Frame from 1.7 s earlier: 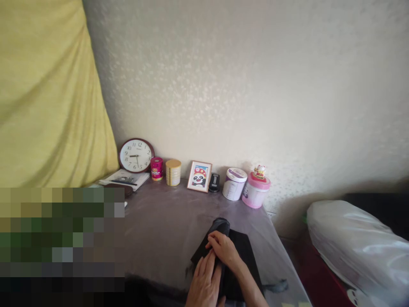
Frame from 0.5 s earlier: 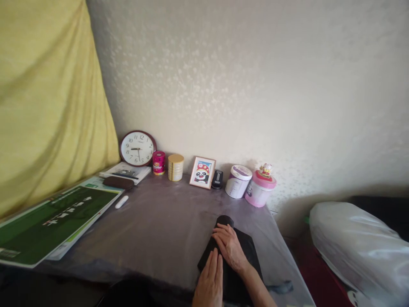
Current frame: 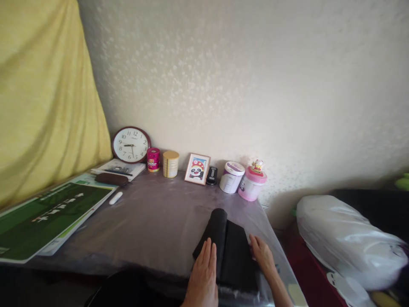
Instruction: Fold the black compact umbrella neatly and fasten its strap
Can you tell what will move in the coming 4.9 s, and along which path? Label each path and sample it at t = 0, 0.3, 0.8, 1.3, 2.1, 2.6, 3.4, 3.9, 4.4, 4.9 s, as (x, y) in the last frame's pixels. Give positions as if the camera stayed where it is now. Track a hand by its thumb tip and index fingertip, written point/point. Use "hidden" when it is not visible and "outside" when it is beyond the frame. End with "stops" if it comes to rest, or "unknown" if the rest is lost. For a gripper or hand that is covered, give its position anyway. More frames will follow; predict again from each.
left hand: (208, 288)/(215, 245) (206, 287)/(214, 244) (207, 291)/(214, 245) (209, 286)/(213, 255) (216, 268)/(218, 253) (213, 275)/(214, 244) (204, 283)/(210, 241) (204, 285)/(210, 241) (205, 288)/(210, 243) (205, 286)/(208, 245)

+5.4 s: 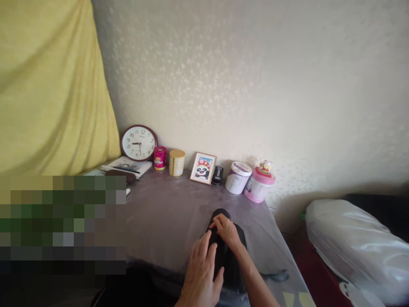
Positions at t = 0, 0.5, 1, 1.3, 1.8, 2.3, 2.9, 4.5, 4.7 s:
black compact umbrella: (222, 247) (222, 247) (223, 247) (224, 248) (223, 249) (222, 247) (223, 249) (227, 248) (230, 251)
left hand: (216, 268)/(215, 245) (214, 282)/(217, 246) (215, 291)/(214, 246) (210, 292)/(214, 245) (208, 284)/(210, 242) (209, 286)/(211, 244) (207, 285)/(211, 241) (213, 282)/(210, 242) (212, 283)/(209, 244)
right hand: (215, 218)/(213, 223) (217, 237)/(209, 236) (228, 210)/(224, 209) (250, 226)/(246, 227) (249, 240)/(246, 236) (241, 239)/(236, 232) (242, 247)/(235, 243) (240, 259)/(234, 249) (257, 246)/(248, 242)

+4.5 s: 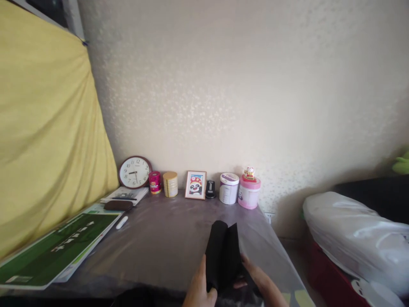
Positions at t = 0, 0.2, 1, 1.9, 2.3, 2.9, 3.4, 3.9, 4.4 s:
left hand: (210, 294)/(205, 254) (209, 296)/(204, 256) (210, 301)/(204, 258) (214, 288)/(212, 261) (213, 295)/(215, 265) (215, 296)/(215, 264) (211, 304)/(213, 262) (207, 304)/(210, 261) (210, 304)/(208, 260)
right hand: (233, 264)/(229, 256) (247, 248)/(241, 247) (218, 234)/(218, 235) (206, 241)/(204, 249) (208, 242)/(204, 246) (232, 223)/(229, 222) (241, 245)/(243, 246) (222, 234)/(221, 235) unknown

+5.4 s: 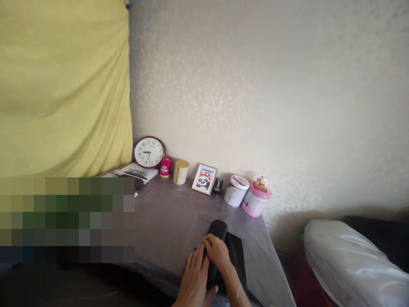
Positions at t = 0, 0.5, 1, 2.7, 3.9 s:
left hand: (210, 288)/(209, 255) (204, 295)/(209, 258) (206, 292)/(206, 254) (203, 292)/(202, 250) (205, 294)/(202, 255)
right hand: (207, 238)/(204, 244) (209, 238)/(204, 241) (223, 222)/(221, 219) (210, 239)/(212, 231) (211, 241)/(206, 240)

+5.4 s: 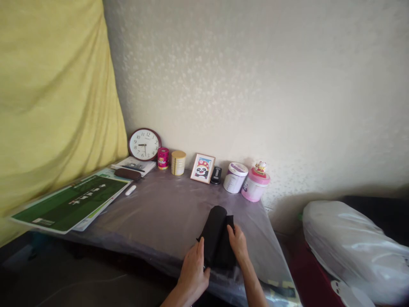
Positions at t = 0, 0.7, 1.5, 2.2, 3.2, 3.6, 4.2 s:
right hand: (229, 225)/(228, 226) (221, 218)/(221, 214) (208, 216)/(205, 220) (207, 226)/(202, 225) (234, 226)/(230, 229) (230, 230)/(228, 232) (236, 253)/(239, 258)

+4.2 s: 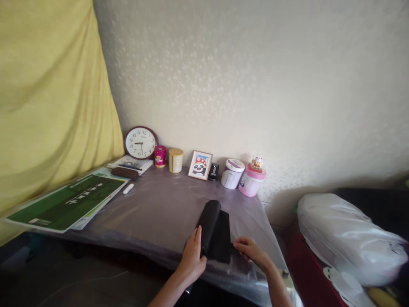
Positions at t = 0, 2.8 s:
left hand: (201, 259)/(200, 227) (221, 281)/(222, 270)
right hand: (234, 245)/(236, 250) (224, 213)/(225, 209)

